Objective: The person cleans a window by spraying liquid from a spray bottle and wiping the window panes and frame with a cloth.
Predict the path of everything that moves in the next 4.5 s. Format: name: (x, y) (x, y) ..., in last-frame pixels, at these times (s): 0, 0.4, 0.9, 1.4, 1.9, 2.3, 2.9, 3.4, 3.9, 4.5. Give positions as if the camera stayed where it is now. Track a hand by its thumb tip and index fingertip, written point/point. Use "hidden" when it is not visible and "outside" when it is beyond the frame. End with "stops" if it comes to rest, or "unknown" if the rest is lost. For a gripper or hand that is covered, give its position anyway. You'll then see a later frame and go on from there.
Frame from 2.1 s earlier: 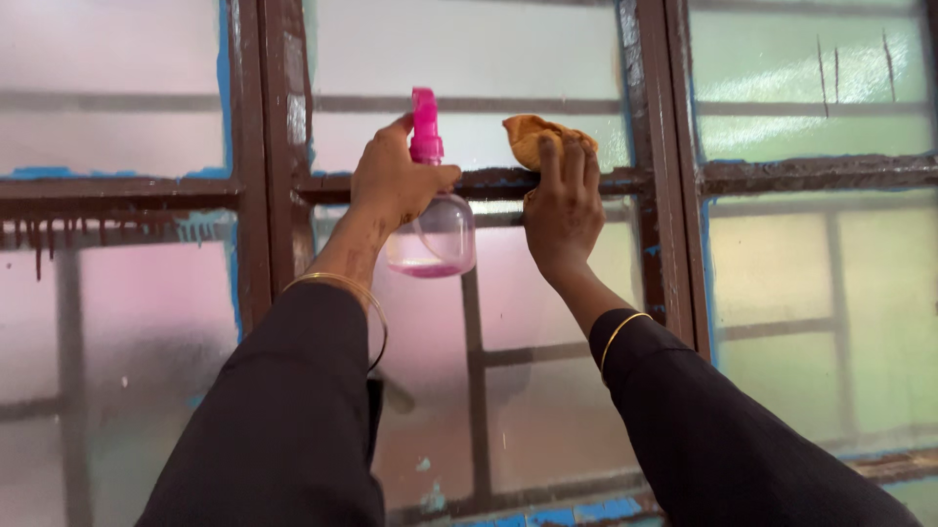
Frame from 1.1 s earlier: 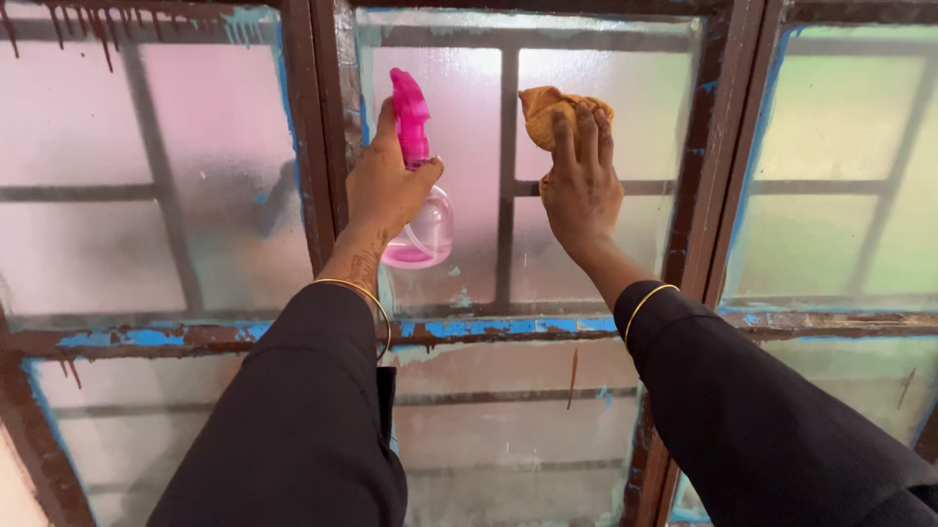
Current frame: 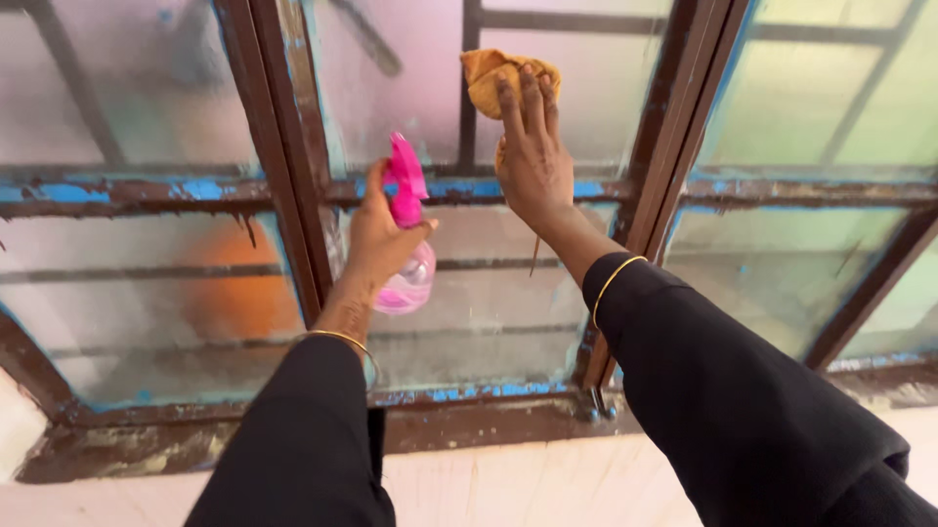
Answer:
pink spray bottle: (406, 231) (448, 354) (446, 394) (452, 400) (445, 403) (445, 403) (445, 403) hidden hidden hidden
orange cloth: (510, 88) (502, 244) (514, 292) (468, 321) (466, 315) (463, 273) outside outside outside outside
left hand: (435, 223)/(392, 155) (472, 343)/(438, 294) (459, 390)/(438, 346) (462, 398)/(445, 358) (488, 402)/(421, 342) (477, 378)/(425, 313) outside outside outside outside
right hand: (511, 143)/(507, 78) (510, 283)/(490, 234) (516, 324)/(494, 288) (480, 345)/(442, 332) (474, 341)/(441, 330) (472, 304)/(432, 291) (524, 49)/outside outside outside outside

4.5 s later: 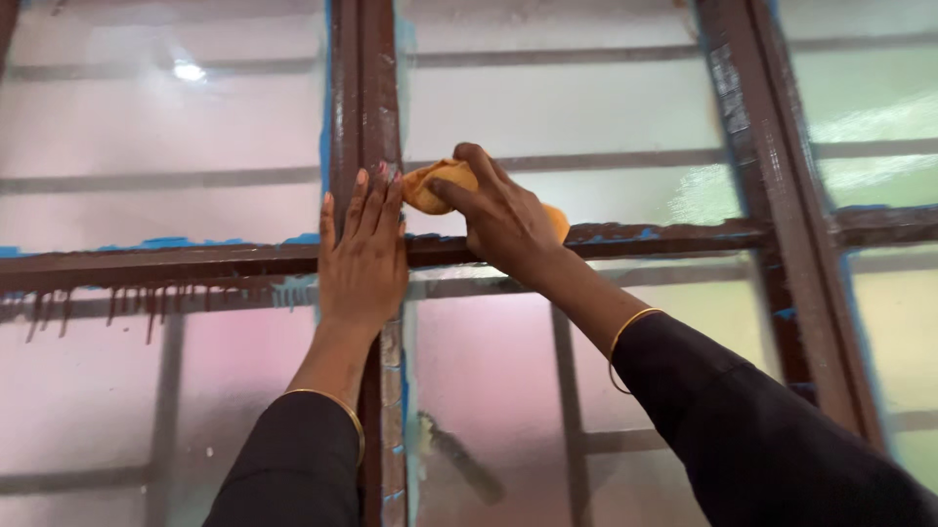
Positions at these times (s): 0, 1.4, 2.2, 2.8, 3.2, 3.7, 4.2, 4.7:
orange cloth: (469, 193) (605, 98) (516, 140) (417, 180) (432, 195) (423, 187) (426, 190) (422, 182)
left hand: (400, 226)/(399, 178) (404, 238)/(400, 191) (399, 229)/(376, 163) (391, 214)/(363, 162) (384, 214)/(369, 174) (381, 216)/(364, 173) (380, 220)/(366, 180) (374, 217)/(354, 172)
right hand: (475, 207)/(438, 183) (585, 125)/(586, 81) (511, 167)/(500, 130) (399, 210)/(399, 174) (395, 215)/(399, 183) (394, 212)/(399, 182) (398, 217)/(404, 188) (408, 206)/(416, 176)

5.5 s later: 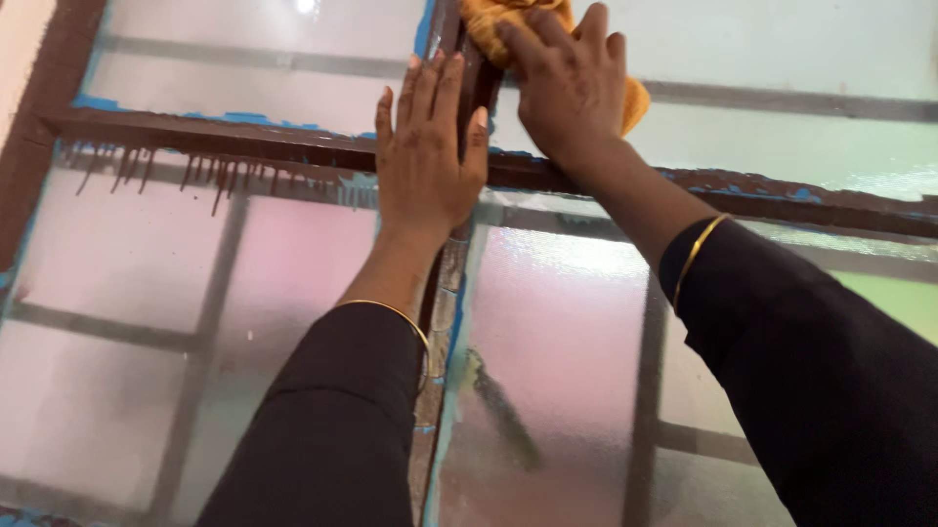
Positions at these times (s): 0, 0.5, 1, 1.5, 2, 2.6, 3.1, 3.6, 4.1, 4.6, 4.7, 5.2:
orange cloth: (545, 47) (578, 124) (751, 143) (587, 103) (596, 37) (846, 10) (881, 62) (920, 96) (750, 119) (576, 134) (559, 138) (543, 113)
left hand: (476, 118)/(453, 60) (470, 123)/(463, 79) (458, 124)/(457, 79) (465, 131)/(455, 84) (493, 141)/(499, 86) (491, 134)/(498, 87) (485, 131)/(488, 98) (476, 129)/(479, 114) (470, 133)/(475, 108) (472, 133)/(475, 104) (471, 129)/(472, 100) (464, 126)/(459, 89)
right hand: (526, 61)/(508, 23) (569, 154)/(532, 123) (708, 194)/(695, 144) (545, 129)/(520, 97) (559, 51)/(541, 11) (826, 43)/outside (857, 106)/(878, 42) (878, 151)/(931, 67) (729, 179)/(754, 91) (576, 173)/(569, 102) (542, 188)/(536, 118) (534, 141)/(502, 99)

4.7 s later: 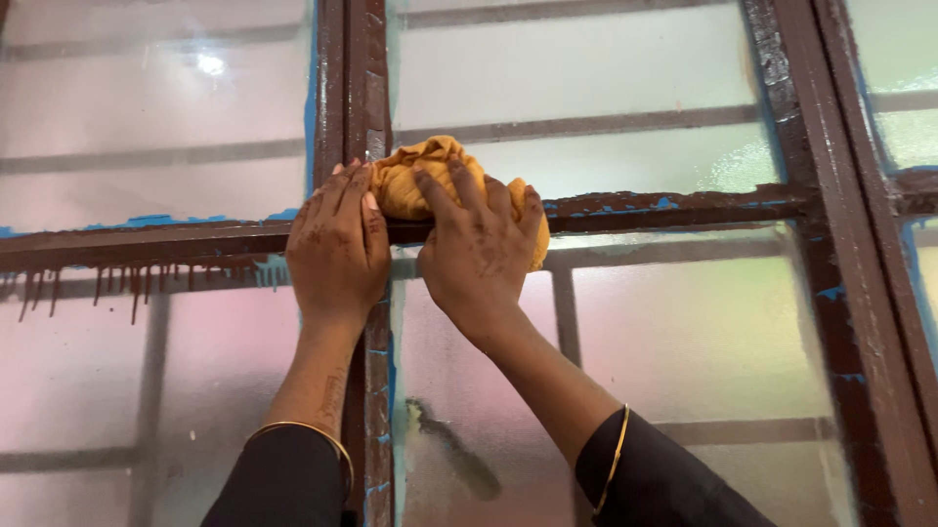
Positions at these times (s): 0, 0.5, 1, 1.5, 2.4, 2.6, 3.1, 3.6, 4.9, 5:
orange cloth: (451, 190) (436, 166) (422, 109) (526, 41) (726, 63) (721, 85) (738, 102) (596, 135) (318, 114) (324, 126)
left hand: (367, 199)/(365, 169) (359, 198)/(349, 163) (379, 200)/(365, 153) (401, 206)/(382, 146) (382, 206)/(380, 161) (378, 205)/(381, 161) (363, 201)/(349, 144) (371, 201)/(333, 146) (288, 184)/(244, 137) (284, 185)/(241, 141)
right hand: (447, 236)/(426, 176) (434, 192)/(396, 160) (415, 130)/(388, 95) (526, 78)/(524, 25) (738, 102)/(734, 69) (742, 126)/(738, 94) (737, 151)/(748, 117) (610, 168)/(613, 138) (314, 141)/(280, 116) (307, 163)/(286, 129)

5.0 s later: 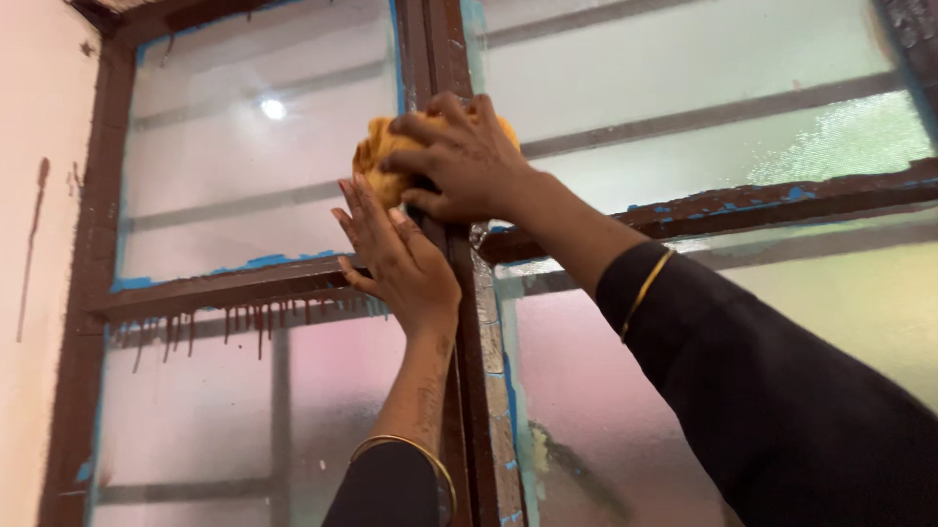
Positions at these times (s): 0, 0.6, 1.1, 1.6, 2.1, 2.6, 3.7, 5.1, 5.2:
orange cloth: (425, 155) (409, 113) (417, 118) (543, 51) outside (857, 35) (538, 218) (911, 118) (908, 122)
left hand: (399, 217)/(356, 179) (421, 215)/(395, 178) (443, 216)/(422, 175) (479, 216)/(458, 167) (480, 228)/(460, 171) (475, 229)/(460, 171) (471, 224)/(471, 192) (506, 214)/(489, 185) (518, 197)/(488, 183)
right hand: (411, 193)/(390, 163) (393, 131)/(376, 124) (405, 143)/(396, 120) (543, 76)/(553, 52) (789, 26)/(815, 8) (866, 89)/(881, 60) (542, 237)/(534, 214) (917, 165)/outside (913, 166)/outside

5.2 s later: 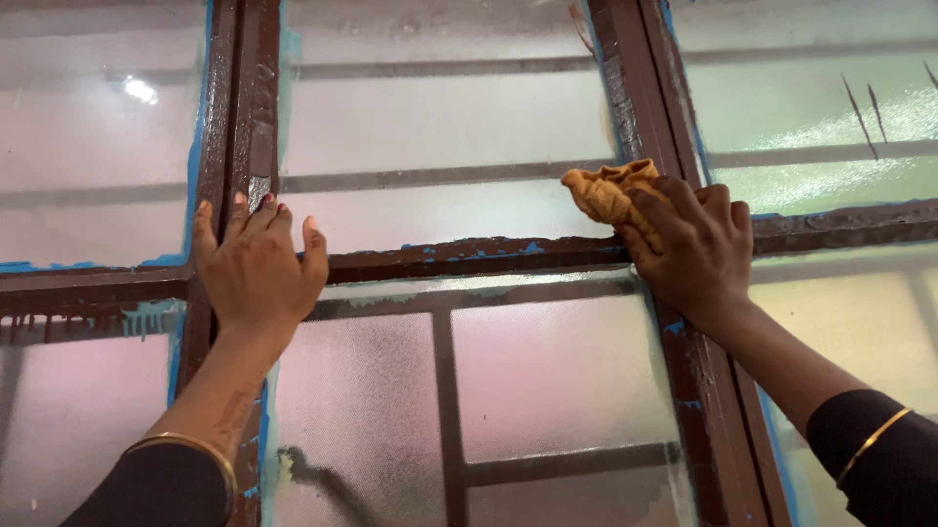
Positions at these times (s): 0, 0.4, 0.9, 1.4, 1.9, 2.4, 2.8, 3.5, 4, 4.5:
orange cloth: (623, 199) (625, 197) (633, 200) (621, 139) (615, 186) (625, 163) (659, 121) (672, 178) (689, 163) (725, 208)
left hand: (307, 224)/(289, 206) (469, 232)/(444, 196) (552, 252)/(549, 203) (546, 250)/(547, 208) (547, 250)/(548, 211) (548, 254)/(547, 213) (545, 256)/(547, 217) (576, 234)/(549, 215) (667, 221)/(642, 181) (696, 235)/(693, 209)
right hand: (626, 233)/(641, 197) (630, 235)/(641, 197) (649, 226)/(654, 190) (629, 174)/(636, 145) (620, 222)/(633, 185) (629, 198)/(639, 169) (667, 140)/(685, 121) (679, 228)/(691, 173) (700, 205)/(722, 166) (737, 241)/(751, 210)

